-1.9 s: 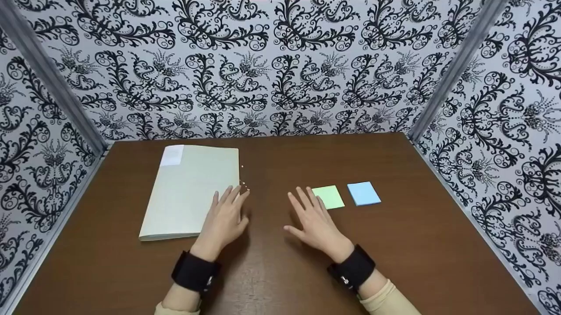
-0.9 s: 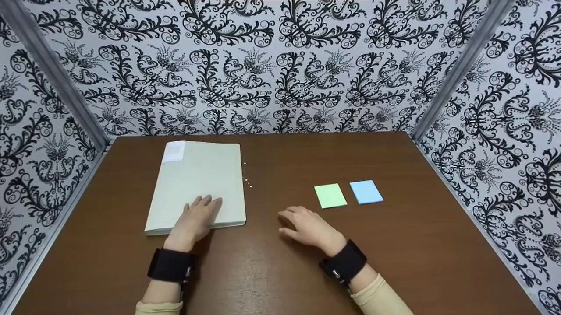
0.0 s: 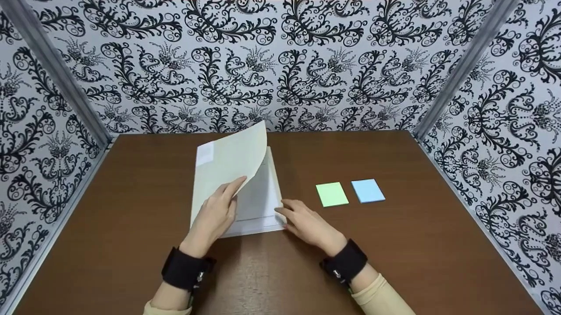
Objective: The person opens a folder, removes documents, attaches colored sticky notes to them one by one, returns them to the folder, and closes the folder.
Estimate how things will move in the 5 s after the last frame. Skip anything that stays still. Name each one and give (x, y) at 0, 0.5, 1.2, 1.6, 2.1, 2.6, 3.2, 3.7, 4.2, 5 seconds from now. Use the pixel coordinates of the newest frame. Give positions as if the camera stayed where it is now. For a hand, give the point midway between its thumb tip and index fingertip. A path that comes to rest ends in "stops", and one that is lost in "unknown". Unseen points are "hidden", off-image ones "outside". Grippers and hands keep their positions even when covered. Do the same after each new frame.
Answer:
pale cream clip folder: (228, 175) (228, 167) (202, 176) (200, 176) (199, 179) stops
left hand: (240, 190) (220, 180) (141, 172) (149, 175) (212, 203) (214, 209) stops
right hand: (282, 220) (287, 226) (288, 227) (288, 228) (288, 226) (288, 227) (284, 223) (276, 217) (264, 209) (265, 209)

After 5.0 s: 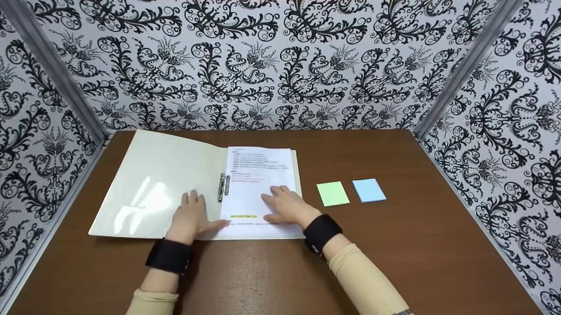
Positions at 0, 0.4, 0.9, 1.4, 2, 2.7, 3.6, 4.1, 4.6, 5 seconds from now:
left hand: (215, 211) (213, 203) (223, 195) stops

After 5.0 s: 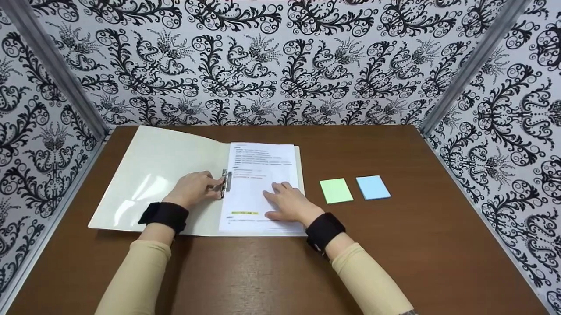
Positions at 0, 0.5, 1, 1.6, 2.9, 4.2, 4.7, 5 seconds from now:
left hand: (224, 191) (222, 193) (223, 185) (222, 173) (224, 177) (225, 186) (226, 201) (228, 202)

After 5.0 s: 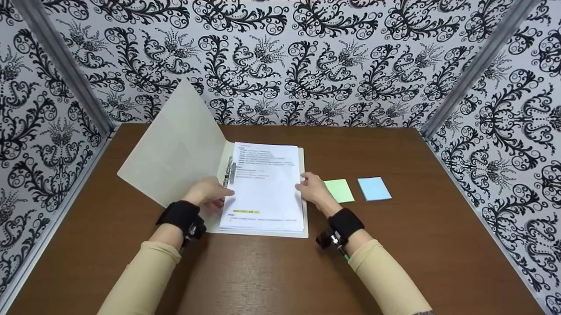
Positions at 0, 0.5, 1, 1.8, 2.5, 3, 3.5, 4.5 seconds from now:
pale cream clip folder: (203, 164) (203, 164) (199, 163) (191, 162) (194, 162) (197, 162) (203, 161) (192, 164)
stack of printed white documents: (264, 186) (264, 185) (255, 182) (246, 180) (248, 176) (252, 182) (261, 184) (284, 187)
left hand: (231, 200) (232, 201) (222, 195) (215, 190) (219, 191) (221, 189) (226, 186) (203, 188)
right hand: (300, 183) (303, 183) (293, 183) (282, 186) (288, 186) (291, 183) (293, 177) (316, 179)

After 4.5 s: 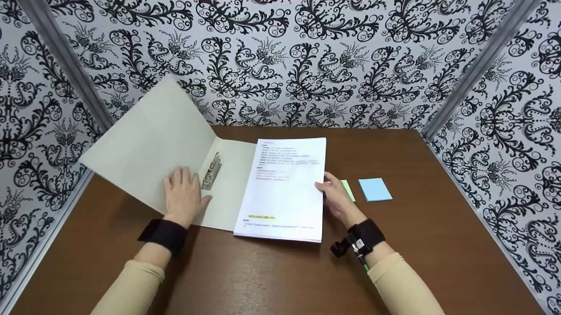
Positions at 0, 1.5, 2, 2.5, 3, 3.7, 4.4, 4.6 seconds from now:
pale cream clip folder: (195, 164) (181, 161) (184, 161) (189, 161) (194, 159) (190, 160) (207, 165) (207, 165)
stack of printed white documents: (285, 187) (298, 217) (298, 229) (298, 247) (292, 251) (296, 256) (298, 261) (300, 265)
left hand: (205, 188) (191, 179) (191, 180) (198, 183) (221, 192) (214, 188) (256, 208) (267, 222)
right hand: (317, 179) (328, 200) (329, 213) (330, 233) (324, 229) (326, 233) (328, 238) (330, 241)

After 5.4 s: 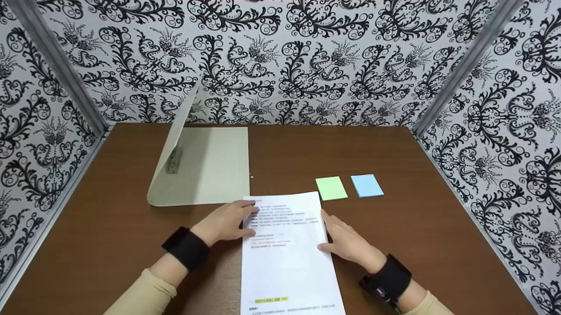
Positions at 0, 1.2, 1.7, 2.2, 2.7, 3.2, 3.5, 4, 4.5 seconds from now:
green sticky note pad: (331, 188) (331, 188) (331, 188) (331, 188) (331, 188) (326, 189) (325, 187) (327, 183) (331, 176)
left hand: (257, 223) (257, 216) (258, 216) (259, 216) (269, 226) (276, 236) stops
right hand: (322, 230) (316, 232) (317, 232) (321, 224) (332, 199) (328, 192) (327, 194) (329, 192) (338, 180)

